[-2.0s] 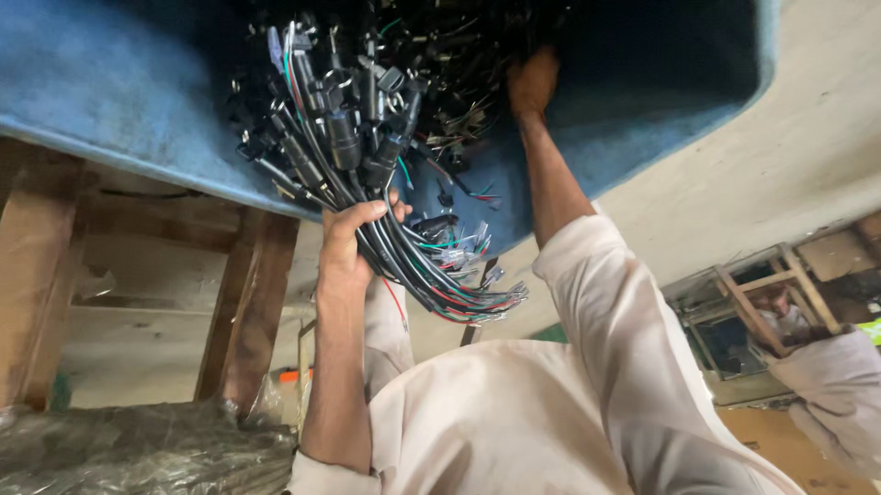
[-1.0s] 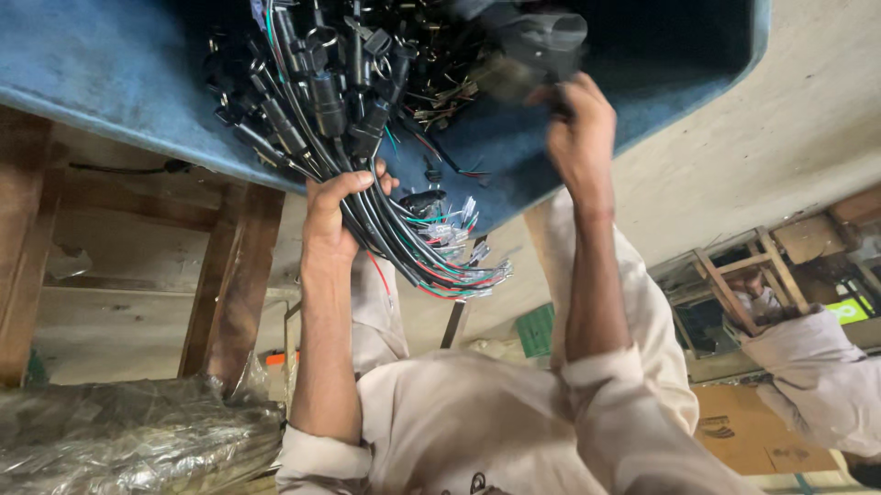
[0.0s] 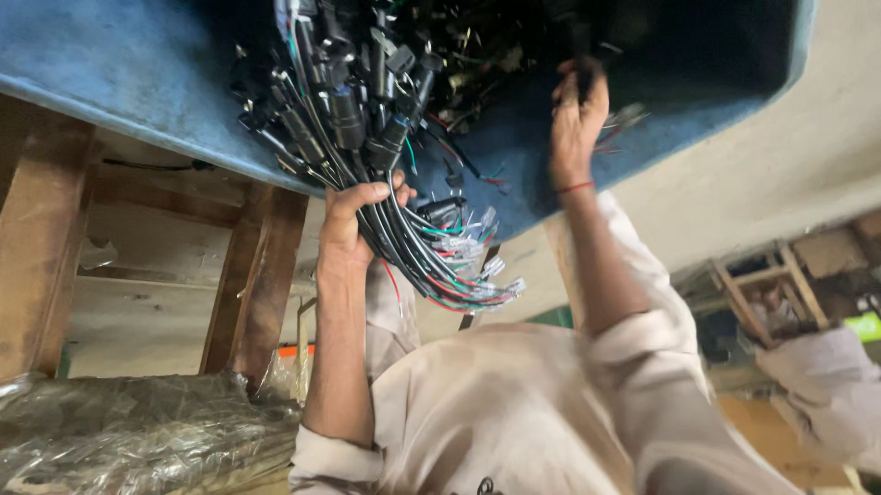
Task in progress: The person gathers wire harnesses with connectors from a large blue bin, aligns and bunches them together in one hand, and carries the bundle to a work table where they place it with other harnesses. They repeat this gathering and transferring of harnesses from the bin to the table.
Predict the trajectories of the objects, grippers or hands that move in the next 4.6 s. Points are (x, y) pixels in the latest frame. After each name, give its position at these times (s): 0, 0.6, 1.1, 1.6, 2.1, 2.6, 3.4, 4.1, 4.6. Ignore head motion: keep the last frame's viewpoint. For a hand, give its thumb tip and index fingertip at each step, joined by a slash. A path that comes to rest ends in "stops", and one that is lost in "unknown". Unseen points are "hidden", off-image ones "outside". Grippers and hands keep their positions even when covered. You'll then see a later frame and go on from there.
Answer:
bundle of black wire harnesses: (358, 168) (347, 158) (345, 154) (334, 148) (294, 158) (292, 154) (274, 154) (286, 185) (378, 255)
small bunch of wire harnesses: (584, 71) (587, 84) (560, 46) outside (497, 114) (555, 198) (486, 26) (528, 34) (470, 176)
left hand: (380, 190)/(386, 164) (371, 186)/(377, 159) (367, 185)/(371, 153) (355, 181)/(364, 152) (326, 184)/(335, 146) (326, 182)/(336, 145) (324, 180)/(339, 142) (342, 200)/(354, 165) (432, 277)/(422, 229)

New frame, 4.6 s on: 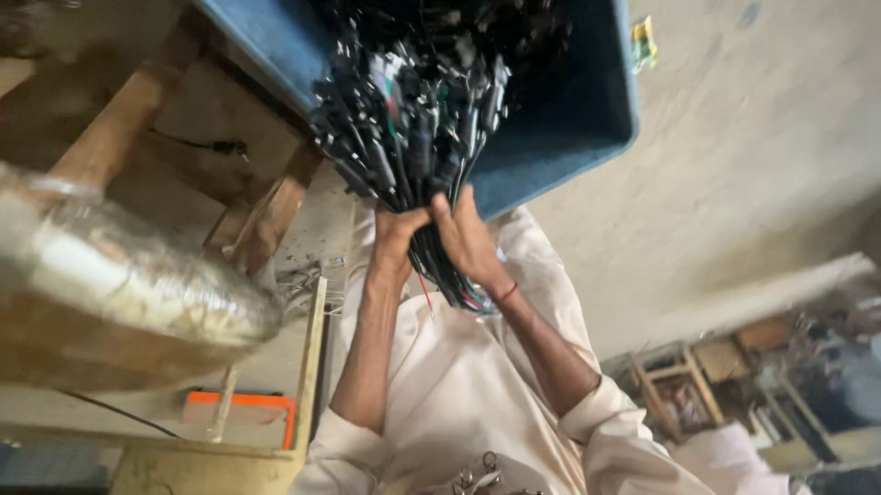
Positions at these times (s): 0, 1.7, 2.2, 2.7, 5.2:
bundle of black wire harnesses: (413, 172) hidden outside stops

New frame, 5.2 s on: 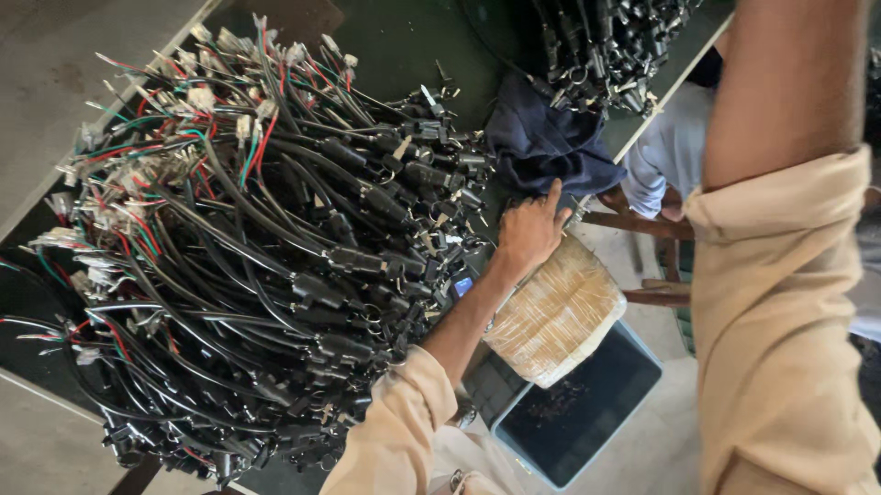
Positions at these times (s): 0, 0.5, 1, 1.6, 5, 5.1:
left hand: (567, 215)/(556, 180) (564, 213)/(553, 180) (557, 213)/(546, 183) (541, 231)/(547, 206) (525, 375)/(519, 375) (521, 381)/(516, 381)

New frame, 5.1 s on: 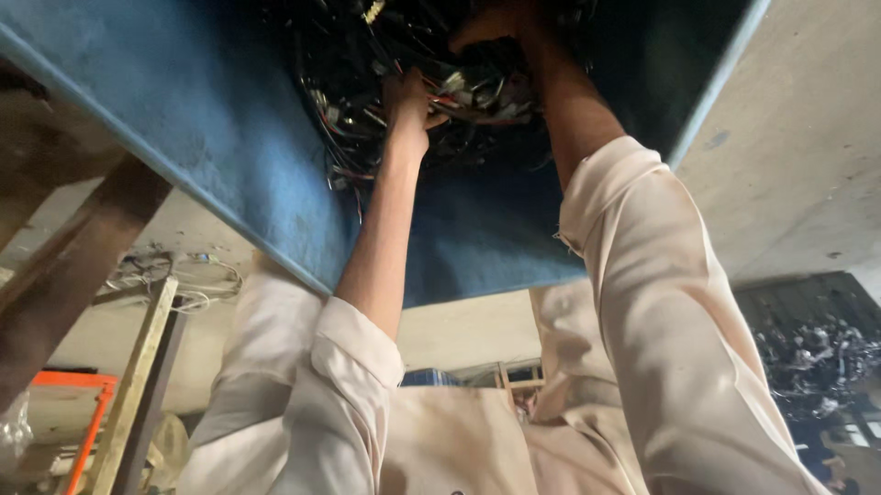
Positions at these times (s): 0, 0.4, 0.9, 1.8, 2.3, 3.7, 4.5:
bundle of black wire harnesses: (413, 71) (427, 95) (432, 106) (442, 131) (439, 134) (418, 179) (412, 177)
left hand: (423, 48)/(427, 51) (422, 80)/(427, 73) (423, 86)/(418, 92) (469, 153)/(443, 152) (428, 134)/(401, 108) (423, 204)/(428, 196) (432, 182)/(422, 186)
right hand: (424, 51)/(415, 12) (445, 115)/(400, 99) (445, 120)/(416, 95) (422, 98)/(415, 107) (419, 115)/(408, 85) (389, 224)/(443, 190) (420, 210)/(437, 199)

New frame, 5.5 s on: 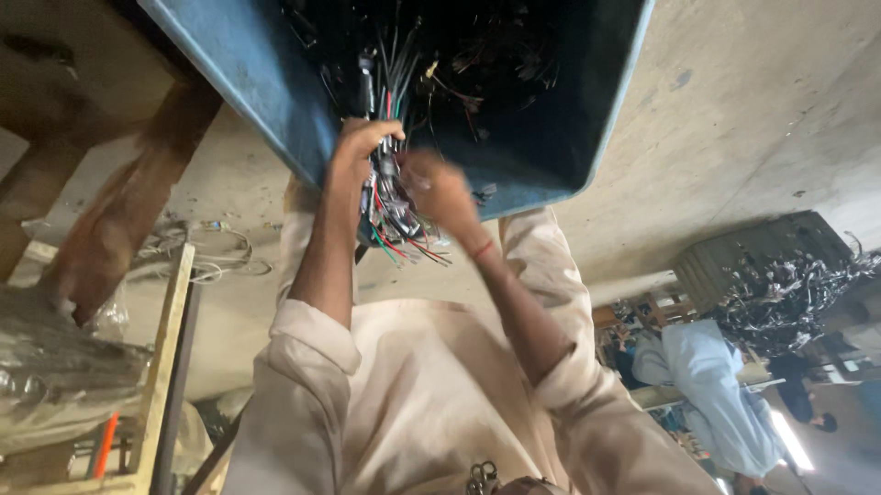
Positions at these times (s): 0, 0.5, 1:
right hand: (398, 167)/(393, 152) (392, 47)/(399, 58) (389, 97)/(395, 87)

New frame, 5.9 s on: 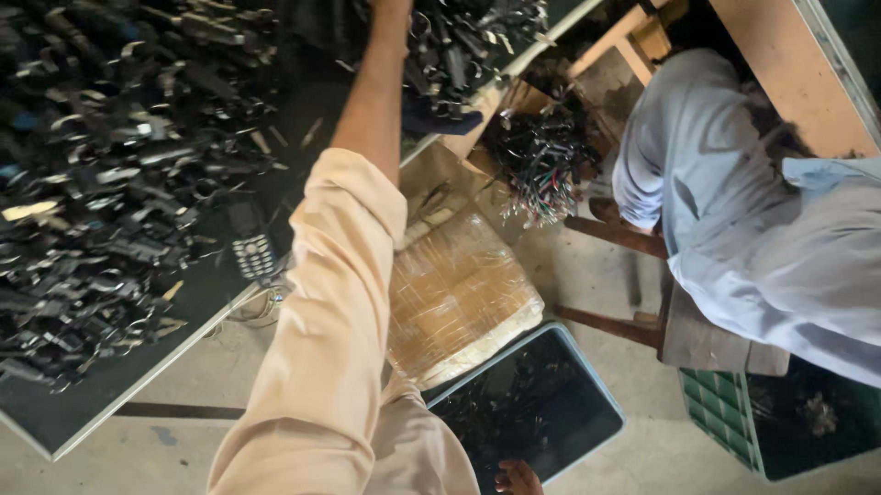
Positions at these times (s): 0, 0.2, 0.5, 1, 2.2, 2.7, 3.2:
right hand: (500, 445)/(489, 442) (500, 430)/(492, 428) (495, 391)/(484, 386) outside/(480, 491) (448, 434)/(460, 430) (400, 454)/(413, 439) unknown

